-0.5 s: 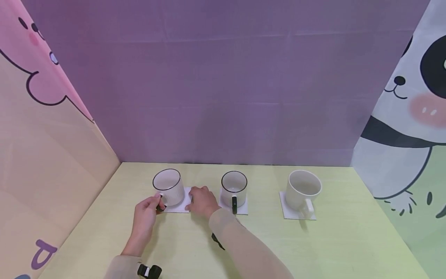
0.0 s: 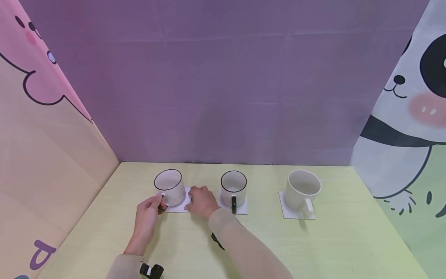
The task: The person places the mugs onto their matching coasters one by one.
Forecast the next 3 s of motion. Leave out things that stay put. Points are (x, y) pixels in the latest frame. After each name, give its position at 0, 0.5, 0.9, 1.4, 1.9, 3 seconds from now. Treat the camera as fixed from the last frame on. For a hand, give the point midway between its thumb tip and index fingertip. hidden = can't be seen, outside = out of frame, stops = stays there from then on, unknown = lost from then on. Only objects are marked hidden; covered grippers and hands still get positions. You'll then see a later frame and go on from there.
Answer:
right hand: (183, 201) (183, 200) (183, 200) (186, 205) (185, 204) (196, 210)

